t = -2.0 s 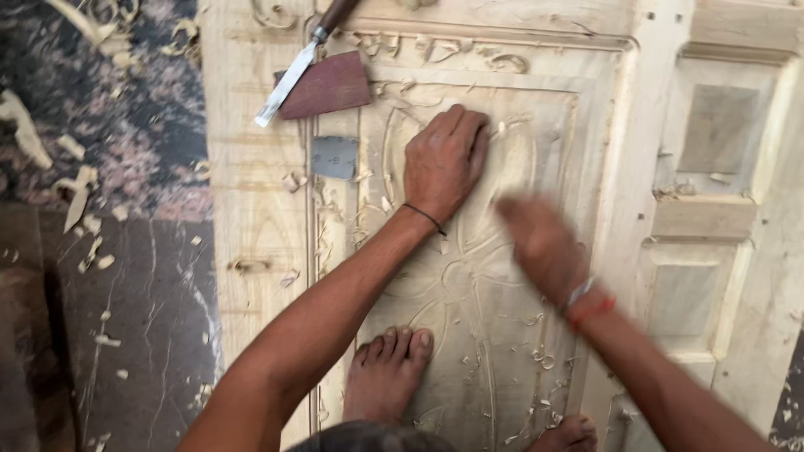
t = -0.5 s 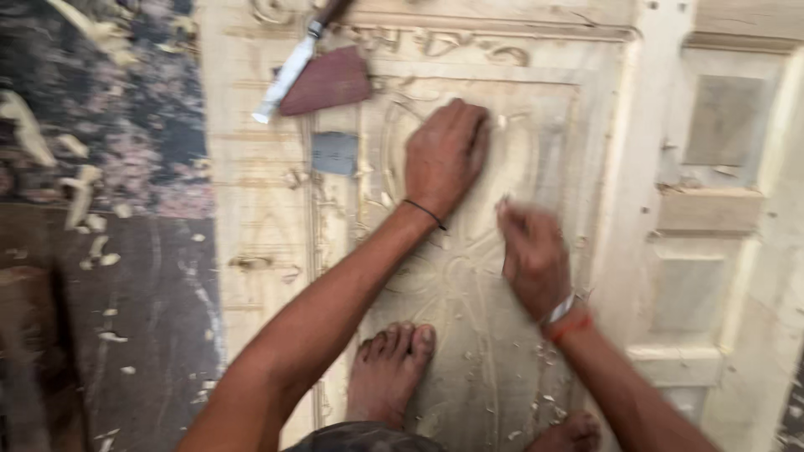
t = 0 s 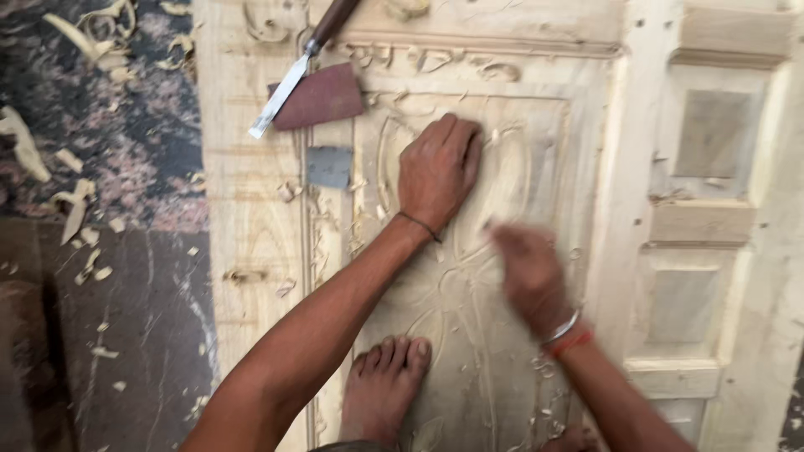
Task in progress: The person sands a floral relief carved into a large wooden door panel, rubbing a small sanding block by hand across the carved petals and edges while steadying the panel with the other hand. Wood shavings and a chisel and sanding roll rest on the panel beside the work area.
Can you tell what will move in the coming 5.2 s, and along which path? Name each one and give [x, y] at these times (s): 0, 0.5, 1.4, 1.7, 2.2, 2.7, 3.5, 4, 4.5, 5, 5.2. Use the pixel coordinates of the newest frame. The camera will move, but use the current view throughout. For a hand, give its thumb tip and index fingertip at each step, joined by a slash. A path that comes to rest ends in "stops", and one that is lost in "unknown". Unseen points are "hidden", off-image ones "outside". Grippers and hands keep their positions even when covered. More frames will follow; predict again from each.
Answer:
small folded piece of maroon sandpaper: [490, 229] [488, 226] [510, 197] [511, 195] [517, 163] [511, 199] [518, 134] [502, 200] [490, 226] [497, 210] [473, 241]
right hand: [492, 251]/[478, 237] [498, 228]/[490, 210] [512, 207]/[509, 187] [512, 199]/[509, 183] [516, 201]/[511, 184] [515, 194]/[510, 182] [515, 176]/[511, 160] [507, 202]/[500, 186] [502, 243]/[493, 225] [500, 247]/[488, 230] [491, 256]/[477, 239]

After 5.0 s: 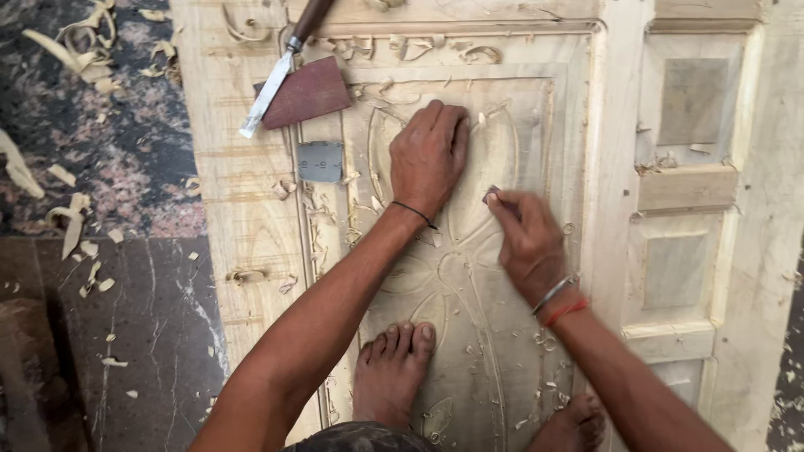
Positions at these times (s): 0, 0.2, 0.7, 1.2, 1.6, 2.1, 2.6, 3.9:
small folded piece of maroon sandpaper: [490, 193] [469, 226] [461, 232] [458, 233] [477, 202] [456, 234] [449, 214] [461, 178]
left hand: [466, 121]/[460, 120] [463, 122]/[458, 120] [461, 122]/[456, 120] [462, 122]/[456, 119] [462, 122]/[457, 121] [457, 113]/[453, 112] [406, 173]/[407, 164] [419, 179]/[419, 169]
right hand: [496, 229]/[483, 214] [487, 239]/[473, 223] [483, 242]/[470, 225] [490, 241]/[469, 228] [495, 226]/[476, 211] [475, 248]/[461, 237] [450, 247]/[451, 226] [453, 215]/[453, 196]

